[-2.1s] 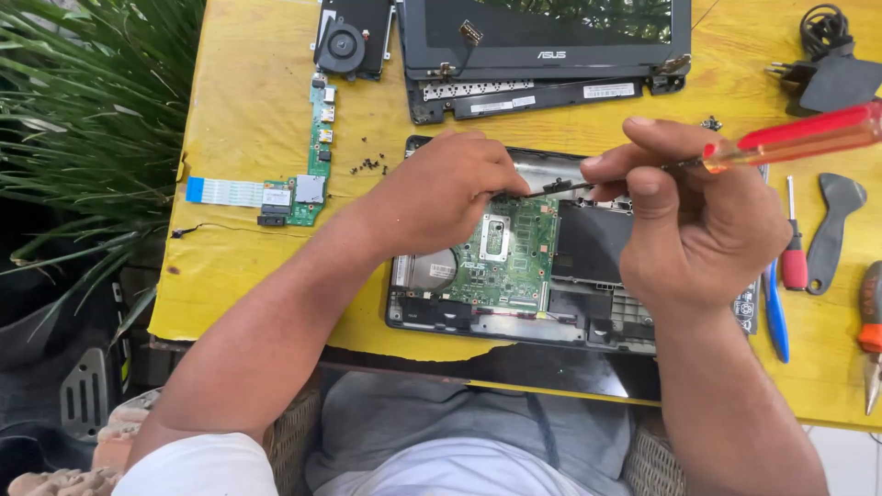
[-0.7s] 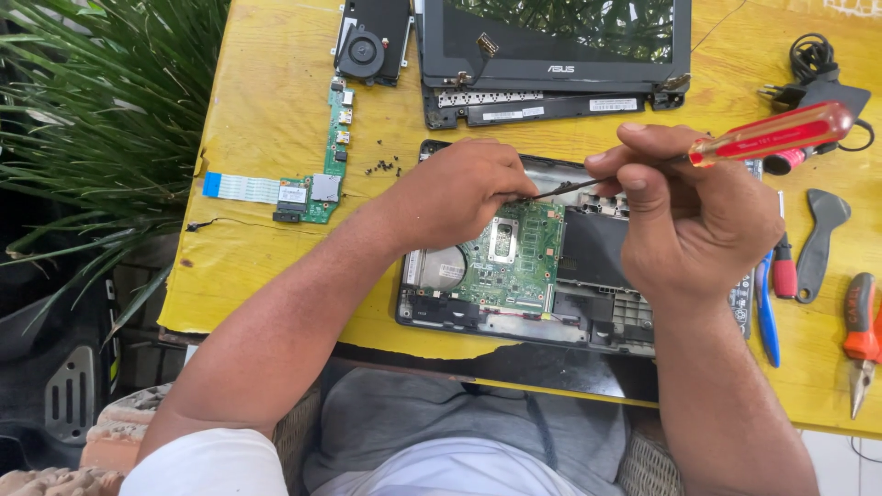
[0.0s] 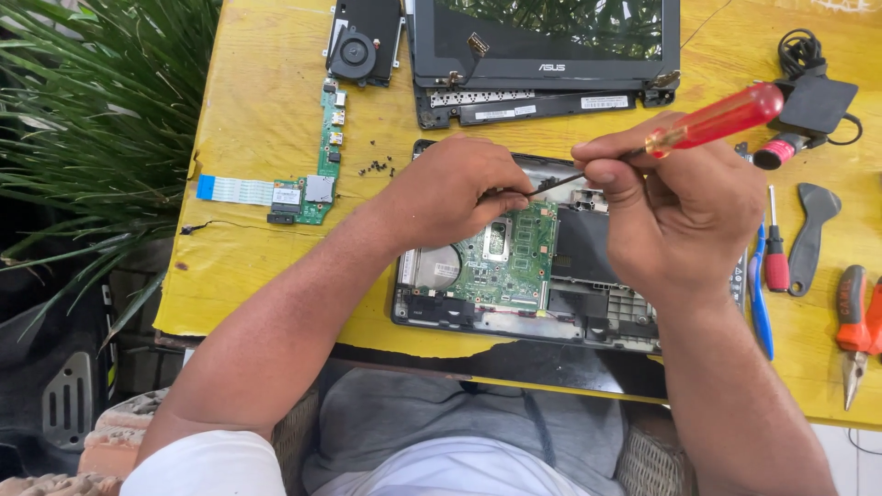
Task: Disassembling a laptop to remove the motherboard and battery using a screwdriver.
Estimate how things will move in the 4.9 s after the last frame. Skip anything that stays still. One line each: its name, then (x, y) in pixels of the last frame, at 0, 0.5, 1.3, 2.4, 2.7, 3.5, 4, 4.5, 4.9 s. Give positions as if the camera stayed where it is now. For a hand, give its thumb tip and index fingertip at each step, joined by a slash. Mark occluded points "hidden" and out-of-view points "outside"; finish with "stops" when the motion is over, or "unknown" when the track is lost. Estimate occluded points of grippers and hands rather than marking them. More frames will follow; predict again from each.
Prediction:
long red-handled screwdriver: (645, 149) (639, 116) (652, 108) (675, 124) (693, 124) (750, 144) (736, 142) stops
left hand: (526, 205)/(527, 199) (522, 197)/(528, 196) (528, 188)/(537, 190) (537, 200)/(519, 198) (502, 182)/(516, 186) (378, 142)/(379, 150) (362, 159)/(365, 168) (350, 138)/(370, 150) (343, 53)/(351, 60)
right hand: (591, 146)/(588, 164) (602, 134)/(602, 86) (607, 130)/(608, 111) (606, 139)/(631, 145) (622, 135)/(632, 108) (683, 134)/(698, 119) (670, 139)/(684, 122) (660, 140)/(673, 129) (667, 144)/(681, 133)

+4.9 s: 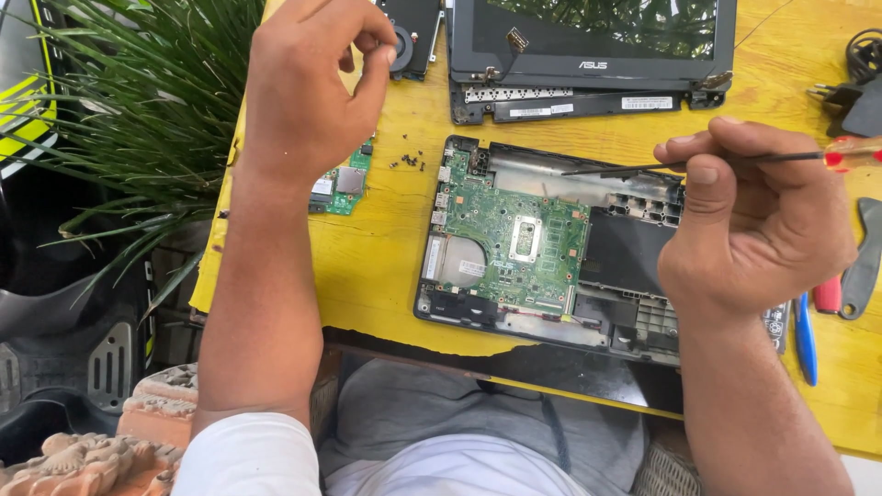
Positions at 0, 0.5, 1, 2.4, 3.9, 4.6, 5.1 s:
long red-handled screwdriver: (788, 156) (811, 167) (791, 162) (795, 159) outside outside outside
left hand: (377, 46)/(384, 53) (428, 250)/(434, 243) (463, 293)/(458, 295) (454, 306)/(459, 326) (555, 334)/(588, 279) (558, 321)/(607, 241) (555, 328)/(629, 260)
right hand: (711, 149)/(727, 137) (733, 163)/(747, 144) (705, 167)/(719, 146) (704, 165)/(715, 145) (802, 160)/(821, 132) (825, 150)/(834, 122) (821, 146)/(829, 124)

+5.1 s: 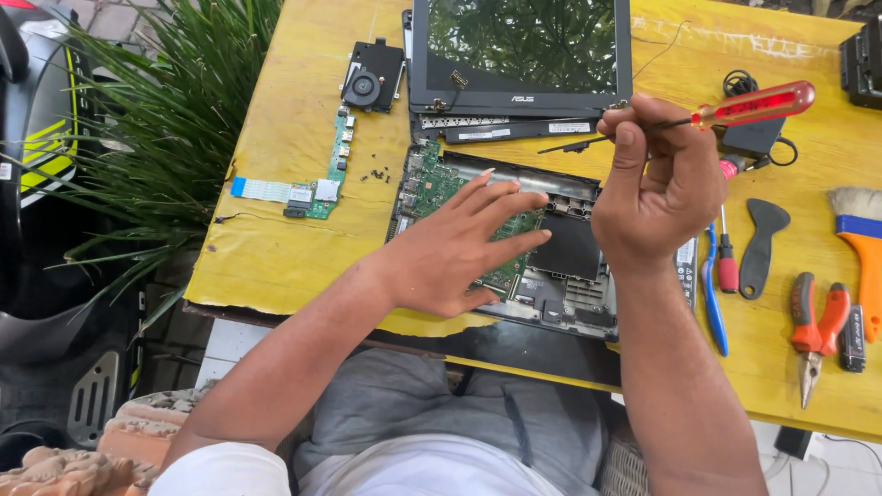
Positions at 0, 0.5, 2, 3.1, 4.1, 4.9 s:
long red-handled screwdriver: (681, 121) (673, 123) (731, 78) (820, 221) (813, 222) (802, 198)
green laptop motherboard: (466, 223) (438, 152) (384, 130) (370, 124) (379, 127) (380, 129)
left hand: (497, 303)/(546, 237) (488, 241)/(481, 133) (308, 62)/(419, 44) (301, 51)/(412, 36) (319, 53)/(427, 48) (323, 51)/(427, 51)
right hand: (632, 125)/(638, 112) (627, 126)/(633, 110) (718, 87)/(715, 78) (811, 193)/(818, 203) (805, 209)/(815, 225) (795, 172)/(807, 185)

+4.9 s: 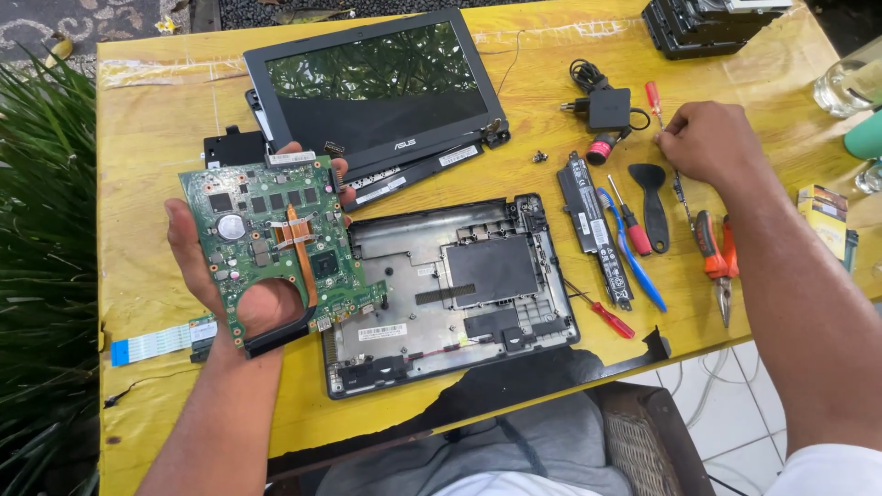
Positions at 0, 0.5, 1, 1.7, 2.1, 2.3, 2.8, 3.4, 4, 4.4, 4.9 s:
green laptop motherboard: (276, 248) (273, 250) (210, 245) (146, 244) (154, 244) (151, 242) (158, 240) (157, 237) (160, 236) (161, 235) (173, 233)
long black laptop battery: (594, 230) (592, 223) (595, 220) (433, 226) (435, 227) (437, 223) (433, 227) (424, 230) (430, 233) stops
left hand: (173, 206)/(296, 153) (168, 208)/(293, 153) (82, 223)/(216, 143) outside/(134, 131) (1, 231)/(137, 133) outside/(140, 132) (7, 227)/(142, 128) (9, 226)/(142, 126) (3, 230)/(142, 117) (3, 232)/(136, 127) (16, 228)/(166, 130)
right hand: (657, 135)/(669, 142) (584, 243)/(614, 222) (580, 245)/(607, 205) (448, 248)/(420, 207) (445, 248)/(415, 215) (444, 246)/(419, 217) (417, 256)/(384, 240) (394, 251)/(368, 230) (372, 265)/(366, 223) (367, 259)/(362, 227) (375, 265)/(347, 237)

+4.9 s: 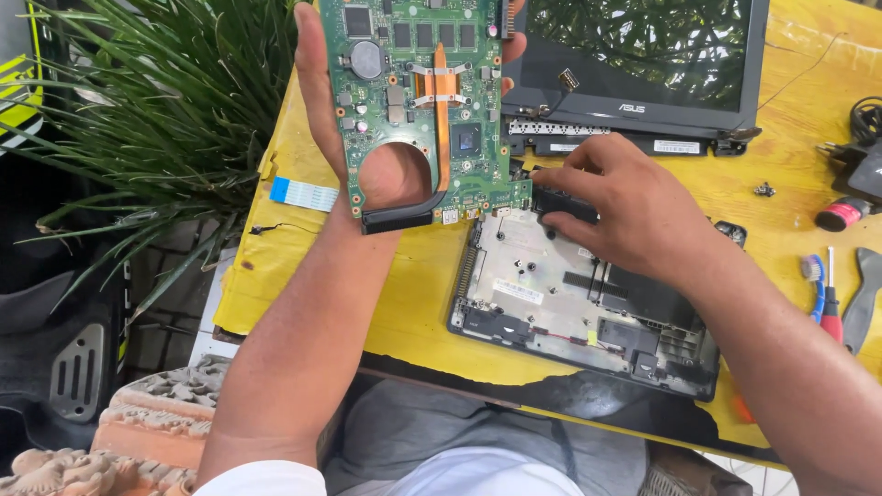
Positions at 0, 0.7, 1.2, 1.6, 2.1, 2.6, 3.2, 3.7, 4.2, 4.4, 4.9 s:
green laptop motherboard: (420, 96) (422, 92) (420, 95) (444, 83) (454, 89) (500, 105) (576, 196) (602, 244) (621, 239) (625, 260) outside
long black laptop battery: (599, 214) (598, 214) (615, 209) (615, 209) (627, 209) (705, 210) stops
left hand: (306, 19)/outside (306, 20)/outside (301, 12)/outside (416, 177)/(375, 14) (401, 43)/outside (452, 26)/outside (550, 88)/(639, 76) (614, 152)/(679, 126) (583, 174)/(599, 139) (594, 203)/(609, 192) (372, 16)/outside
right hand: (550, 220)/(538, 178) (550, 218)/(537, 175) (656, 189)/(646, 155) (760, 230)/(742, 211) (747, 239)/(715, 222) (803, 217)/(796, 195) (746, 293)/(699, 224) (651, 338)/(650, 321) (749, 259)/(720, 238) (760, 243)/(725, 222) (756, 237)/(738, 209)

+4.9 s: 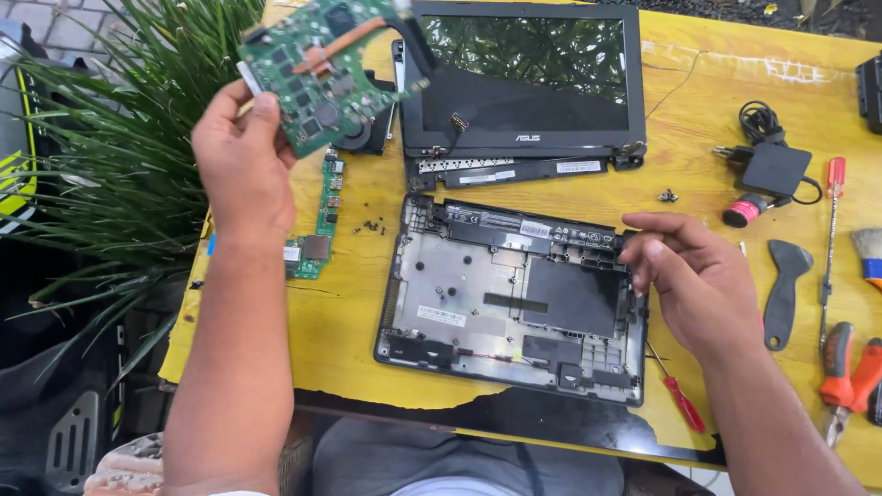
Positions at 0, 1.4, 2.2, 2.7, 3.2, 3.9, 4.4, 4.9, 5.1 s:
green laptop motherboard: (328, 69) (353, 117) stops
long black laptop battery: (529, 230) (530, 231) (530, 234) (535, 229) (536, 231) (539, 235) (538, 239) (524, 241) (482, 222)
left hand: (267, 97)/(269, 82) (436, 202)/(449, 195) (437, 212)/(438, 205) (437, 206)/(440, 204) (441, 210)/(444, 205) (470, 239)/(477, 201) (474, 244)/(481, 204) (483, 246)/(483, 196) (430, 216)/(429, 167)
right hand: (646, 246)/(629, 221) (637, 245)/(631, 240) (636, 242)/(628, 237) (646, 234)/(645, 229) (602, 243)/(614, 213) (590, 257)/(599, 209) (592, 249)/(593, 226) (592, 261)/(594, 226) (725, 268)/(724, 231)

